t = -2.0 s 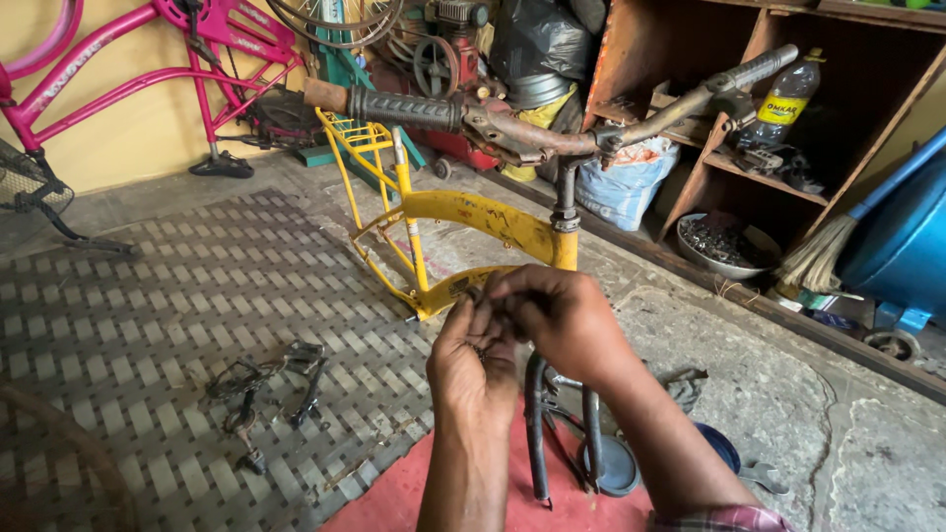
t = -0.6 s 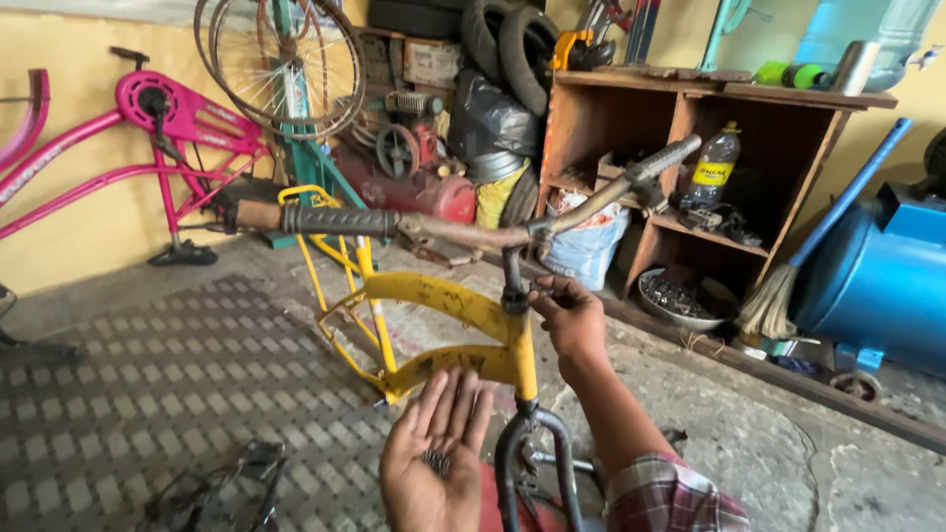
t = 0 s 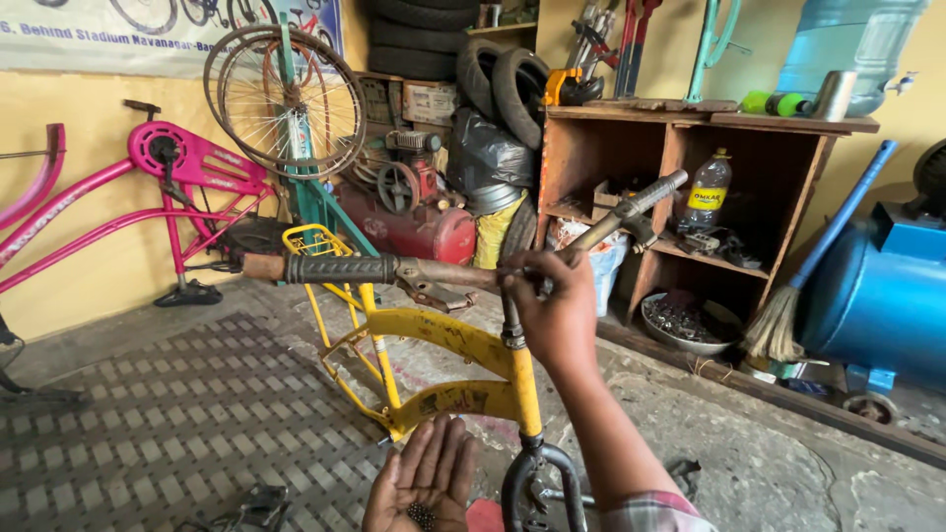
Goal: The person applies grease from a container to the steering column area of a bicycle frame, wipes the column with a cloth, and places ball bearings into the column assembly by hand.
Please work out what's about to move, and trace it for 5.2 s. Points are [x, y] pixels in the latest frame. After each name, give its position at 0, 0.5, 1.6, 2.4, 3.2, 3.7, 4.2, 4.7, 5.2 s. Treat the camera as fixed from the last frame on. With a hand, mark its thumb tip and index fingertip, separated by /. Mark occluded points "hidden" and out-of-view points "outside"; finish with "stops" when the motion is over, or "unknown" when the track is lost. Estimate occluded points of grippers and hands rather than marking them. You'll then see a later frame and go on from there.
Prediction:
small steel ball bearings: [421, 516] [501, 487] [587, 500] [594, 509] [592, 495] [615, 509] [568, 498] [494, 454] [461, 444]
grey-brown cloth rag: [683, 476] [683, 476] [661, 494] [673, 501] [660, 494] [784, 344] [709, 483] [577, 484] [541, 530]
left hand: [390, 457]/[428, 427] [460, 432]/[498, 406] [528, 457]/[585, 428] [525, 461]/[598, 433] [525, 454]/[595, 425] [573, 445]/[610, 415] [552, 425]/[573, 401] [488, 387]/[496, 379] [450, 378]/[457, 372]
right hand: [515, 281]/[518, 261] [628, 328]/[634, 318] [643, 517]/[651, 506] outside/[671, 526] [663, 488]/[673, 488] [784, 304]/[774, 286] [662, 349]/[638, 314] [604, 484]/[598, 451] outside

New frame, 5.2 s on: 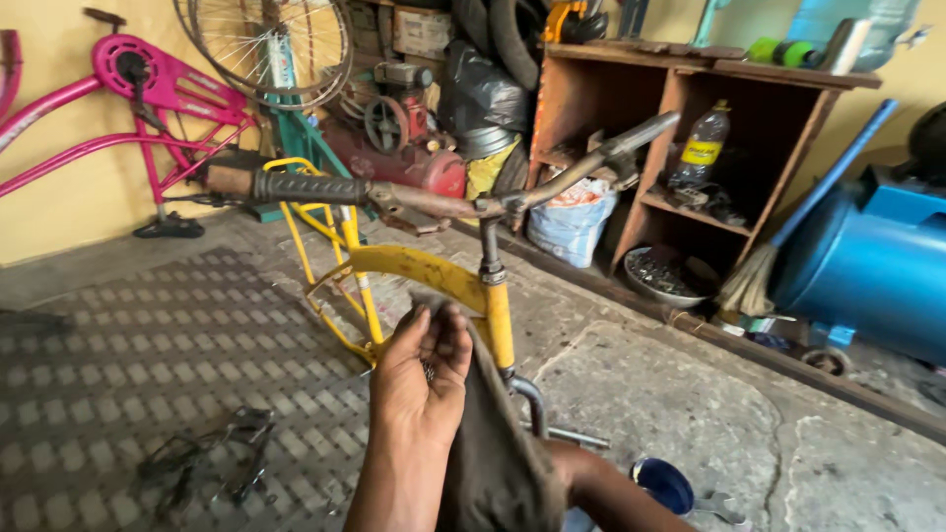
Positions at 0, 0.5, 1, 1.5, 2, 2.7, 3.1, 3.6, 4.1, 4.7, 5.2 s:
small steel ball bearings: [429, 371] [437, 365] hidden hidden hidden hidden hidden hidden hidden [468, 400] [484, 402]
grey-brown cloth rag: [495, 443] [532, 424] [538, 417] [559, 375] [575, 373] [520, 398] [484, 391] [474, 378] [479, 386] [489, 398] [502, 402]
left hand: [420, 313]/[427, 309] [372, 316]/[433, 283] [433, 309]/[519, 291] [512, 399]/[509, 410] [504, 388]/[520, 379] [479, 380]/[501, 369] [467, 357]/[491, 347] [449, 372]/[476, 364] [438, 380]/[466, 374] [433, 365]/[477, 346] [452, 370]/[491, 340]
right hand: [486, 490]/[472, 496] [554, 399]/[517, 374] [553, 380]/[512, 350] [547, 364]/[547, 364] [567, 365]/[589, 350] [524, 399]/[525, 386] [521, 372]/[520, 366] [493, 420]/[491, 410] [492, 408]/[488, 409] [557, 404]/[546, 396] [570, 388]/[551, 375]

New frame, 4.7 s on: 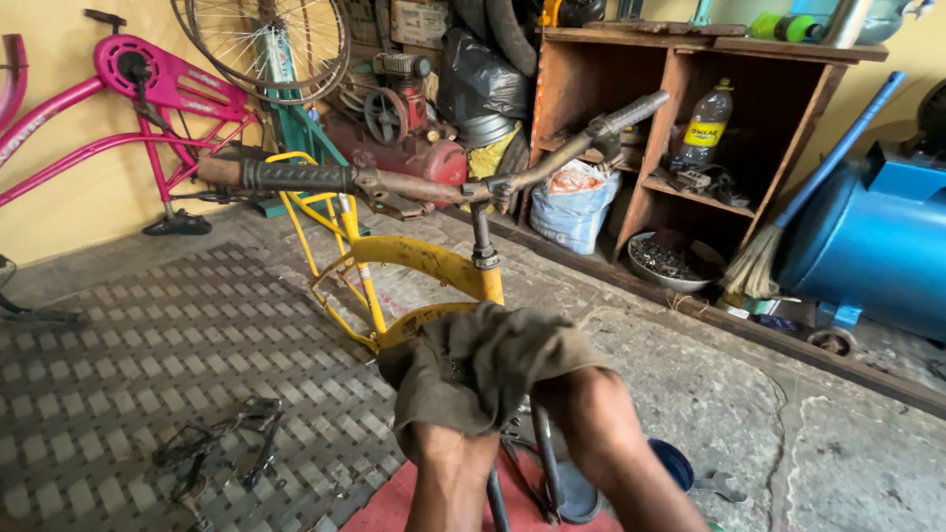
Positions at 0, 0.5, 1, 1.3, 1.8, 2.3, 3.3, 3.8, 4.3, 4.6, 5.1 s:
small steel ball bearings: [458, 369] [474, 370] hidden hidden hidden hidden hidden [503, 372] [499, 360] [494, 360] hidden
grey-brown cloth rag: [480, 369] [492, 372] [476, 377] [471, 375] [462, 383] [491, 376] [454, 377] [500, 393] [483, 384] [479, 383] [479, 416]
left hand: [424, 336]/[466, 316] [441, 340]/[480, 310] [444, 360]/[482, 334] [440, 371]/[477, 345] [430, 345]/[470, 320] [453, 350]/[502, 320] [465, 341]/[480, 340] [475, 351]/[503, 337] [456, 353]/[491, 327] [446, 336]/[481, 308] [470, 351]/[504, 322]
right hand: [550, 375]/[540, 368] [561, 358]/[542, 346] [509, 415]/[511, 382] [481, 411]/[487, 405] [511, 398]/[499, 402] [543, 383]/[529, 374] [495, 390]/[497, 376] [525, 315]/[530, 305] [501, 342]/[508, 322] [525, 318]/[515, 310] [458, 345]/[444, 292]

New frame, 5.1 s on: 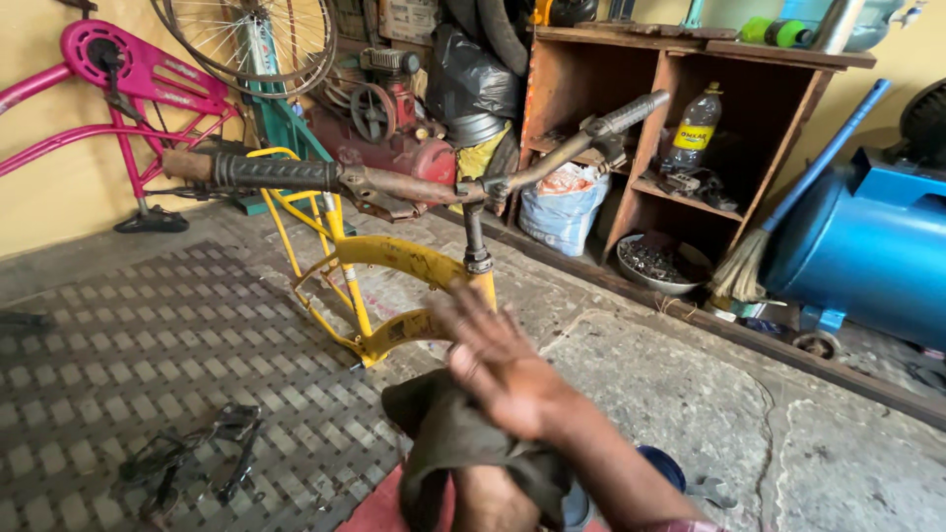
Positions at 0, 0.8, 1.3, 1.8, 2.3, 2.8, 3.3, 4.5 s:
small steel ball bearings: hidden hidden [455, 391] [464, 386] [473, 381] hidden hidden hidden
grey-brown cloth rag: [466, 436] [446, 411] [441, 416] [476, 443] [455, 411] [470, 377] [484, 394] [525, 408]
left hand: [457, 364]/[493, 332] [440, 366]/[473, 333] [429, 357]/[463, 323] [429, 356]/[461, 322] [433, 370]/[467, 332] [479, 316]/[504, 295] [492, 326]/[502, 309] [473, 381]/[494, 380]
right hand: [443, 361]/[428, 300] [495, 384]/[491, 355] [498, 373]/[488, 378] [440, 377]/[424, 302] [579, 319]/[546, 302] [536, 373]/[505, 353] [541, 369]/[518, 351] [524, 349]/[515, 350]

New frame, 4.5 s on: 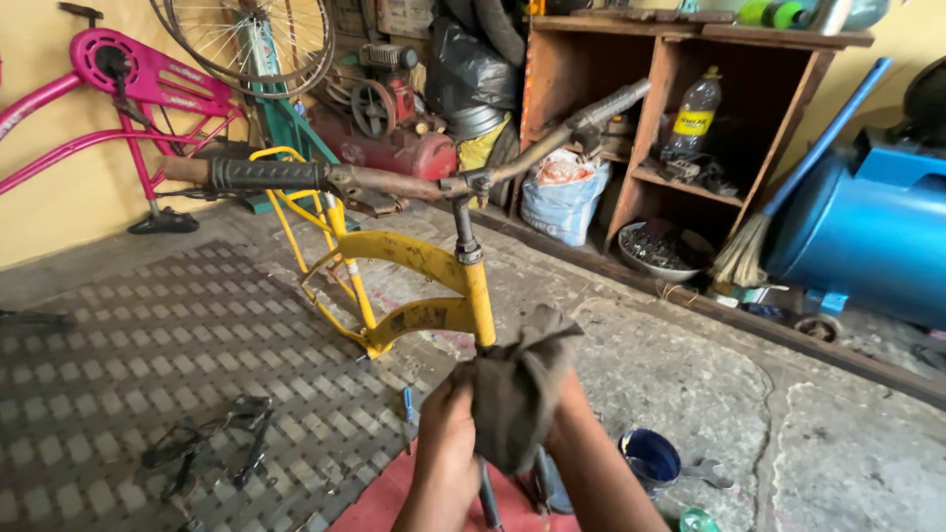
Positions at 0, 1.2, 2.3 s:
left hand: [467, 369]/[487, 367] [378, 333]/[404, 307] [380, 360]/[425, 309]
right hand: [514, 336]/[506, 337] [473, 291]/[424, 320] [521, 241]/[449, 246]

